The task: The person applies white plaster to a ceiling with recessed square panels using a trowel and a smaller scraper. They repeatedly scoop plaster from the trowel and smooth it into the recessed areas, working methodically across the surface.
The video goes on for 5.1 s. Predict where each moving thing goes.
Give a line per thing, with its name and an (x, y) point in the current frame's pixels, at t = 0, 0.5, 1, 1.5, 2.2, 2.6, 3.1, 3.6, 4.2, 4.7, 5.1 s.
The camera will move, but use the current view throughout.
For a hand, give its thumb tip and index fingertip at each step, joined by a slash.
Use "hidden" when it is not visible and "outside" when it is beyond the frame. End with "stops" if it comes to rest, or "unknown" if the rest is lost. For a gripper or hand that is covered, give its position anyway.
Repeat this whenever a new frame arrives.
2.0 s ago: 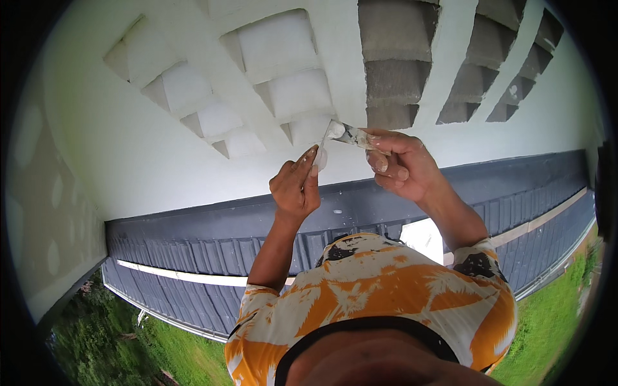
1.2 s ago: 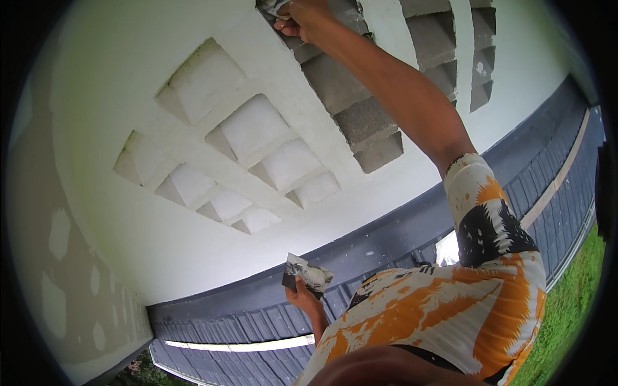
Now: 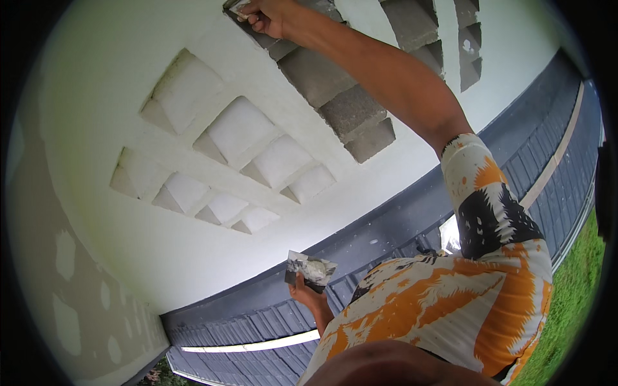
wide flat metal trowel with black grip: (309, 271) (308, 268) (309, 265) (308, 265) (306, 269) (307, 269) (308, 259) (308, 254) (303, 204) (268, 214) (288, 212)
small plaster-smeared putty scraper: (241, 10) (241, 5) outside outside (247, 11) (246, 8) (251, 13) (246, 13) (316, 181) (339, 193) (324, 186)
left hand: (299, 274)/(296, 267) (297, 271)/(293, 265) (297, 270)/(296, 263) (296, 268)/(294, 261) (295, 272)/(294, 264) (295, 273)/(295, 265) (296, 262)/(296, 254) (296, 256)/(296, 246) (284, 207)/(290, 196) (255, 229)/(248, 221) (283, 229)/(272, 221)
right hand: (240, 10)/(241, 12) (246, 6)/(248, 8) outside outside (259, 1)/(253, 10) outside (252, 11)/(255, 15) (253, 10)/(253, 16) (341, 176)/(316, 176) (353, 195)/(337, 191) (338, 191)/(323, 188)

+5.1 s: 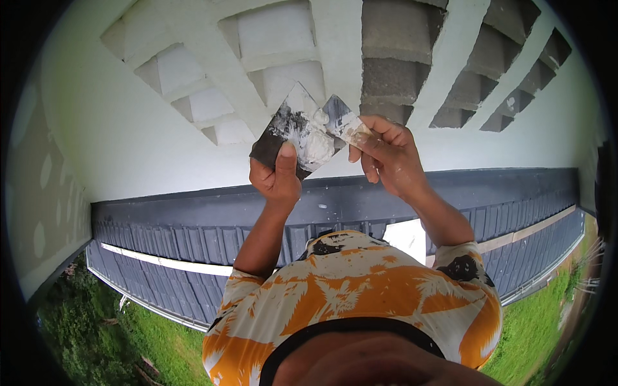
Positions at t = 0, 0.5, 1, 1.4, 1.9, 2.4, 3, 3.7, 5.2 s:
wide flat metal trowel with black grip: (297, 133) (284, 143) (280, 169) (276, 180) (273, 180) (268, 183) (268, 184) (272, 182) (275, 180)
small plaster-smeared putty scraper: (350, 126) (402, 36) outside outside outside outside outside hidden outside
left hand: (283, 148)/(274, 134) (266, 148)/(263, 140) (265, 167)/(261, 160) (260, 178)/(257, 170) (256, 178)/(255, 168) (253, 180)/(252, 170) (253, 180)/(252, 171) (256, 178)/(255, 169) (259, 175)/(259, 165)
right hand: (362, 138)/(346, 128) (415, 49)/(397, 40) outside outside outside outside outside outside outside

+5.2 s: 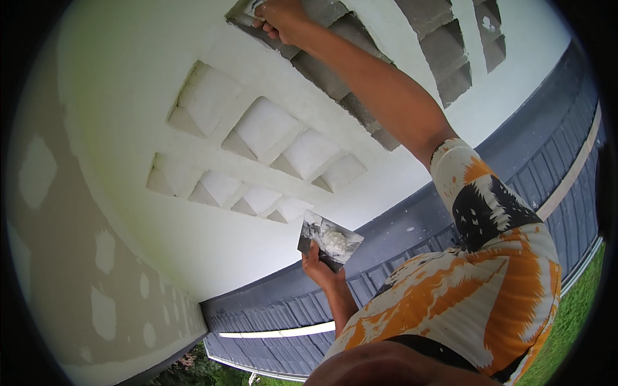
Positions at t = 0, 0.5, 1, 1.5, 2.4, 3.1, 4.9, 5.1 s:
wide flat metal trowel with black grip: (328, 240) (329, 240) (330, 240) (330, 240) (330, 237) (306, 214) (343, 242) (347, 242)
small plaster-smeared putty scraper: (256, 9) (266, 12) (253, 8) (244, 15) (269, 13) (290, 11) (233, 16) outside
left hand: (313, 242)/(312, 234) (313, 242)/(312, 234) (315, 241)/(313, 232) (316, 241)/(314, 232) (314, 235)/(315, 225) (296, 217)/(301, 199) (335, 241)/(343, 222) (339, 238)/(346, 220)
right hand: (256, 12)/(257, 17) (271, 8)/(269, 16) (256, 5)/(254, 11) (255, 7)/(253, 13) (280, 24)/(273, 26) (297, 17)/(284, 18) (238, 12)/(245, 11) outside

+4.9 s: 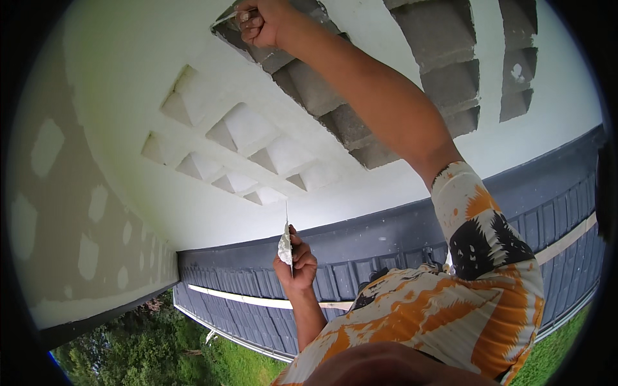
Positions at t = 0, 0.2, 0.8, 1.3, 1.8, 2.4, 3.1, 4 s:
wide flat metal trowel with black grip: (287, 243) (291, 243) (285, 199) (262, 192) (268, 197) (270, 196) (275, 202) (261, 211)
small plaster-smeared putty scraper: (230, 16) (262, 5) (345, 164) (306, 191) (292, 189) (299, 191) (313, 191) (307, 166)
left hand: (281, 240)/(291, 226) (286, 238)/(295, 224) (270, 199)/(275, 188) (244, 192)/(245, 186) (252, 194)/(253, 187) (255, 197)/(256, 191) (258, 207)/(258, 200) (247, 216)/(248, 209)
right hand: (236, 12)/(242, 13) (278, 1)/(278, 6) (360, 173)/(343, 164) (336, 189)/(304, 190) (316, 184)/(291, 189) (317, 176)/(297, 187) (328, 184)/(324, 191) (313, 170)/(304, 164)

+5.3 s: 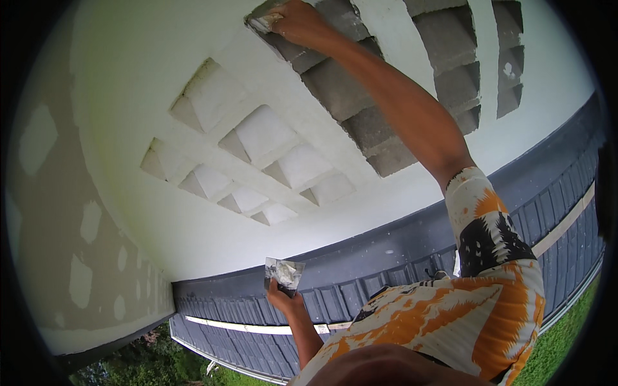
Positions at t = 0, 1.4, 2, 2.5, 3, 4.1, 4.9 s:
small plaster-smeared putty scraper: (270, 19) (264, 17) (263, 38) (271, 24) (266, 30) (263, 35) (273, 15)
left hand: (273, 278)/(273, 271) (265, 282)/(266, 276) (265, 279)/(266, 272) (268, 280)/(268, 273) (266, 276)/(266, 269) (265, 270)/(266, 262) (265, 269)/(266, 260)
right hand: (277, 24)/(267, 17) (270, 21)/(266, 23) (269, 44)/(268, 43) (290, 25)/(282, 22) (284, 38)/(270, 31) (284, 43)/(273, 37) (295, 18)/(291, 18)

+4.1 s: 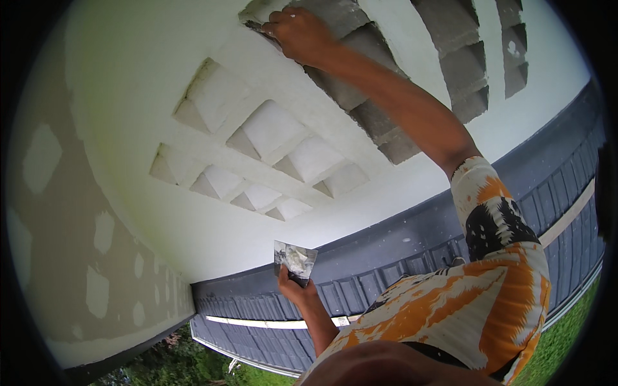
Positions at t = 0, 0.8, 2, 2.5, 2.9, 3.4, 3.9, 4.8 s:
small plaster-smeared putty scraper: (261, 29) (268, 9) (266, 10) (285, 41) (280, 53) (285, 45) (292, 57) (274, 25)
left hand: (282, 266)/(283, 258) (282, 264)/(282, 256) (278, 265)/(279, 258) (280, 256)/(280, 247) (281, 252)/(281, 243) (285, 254)/(286, 245) (285, 259)/(285, 250) (282, 255)/(283, 246)
right hand: (283, 35)/(271, 30) (292, 10)/(287, 10) (286, 7)/(285, 7) (307, 41)/(308, 40) (303, 58)/(303, 59) (298, 50)/(293, 45) (302, 61)/(295, 54) (288, 30)/(287, 30)

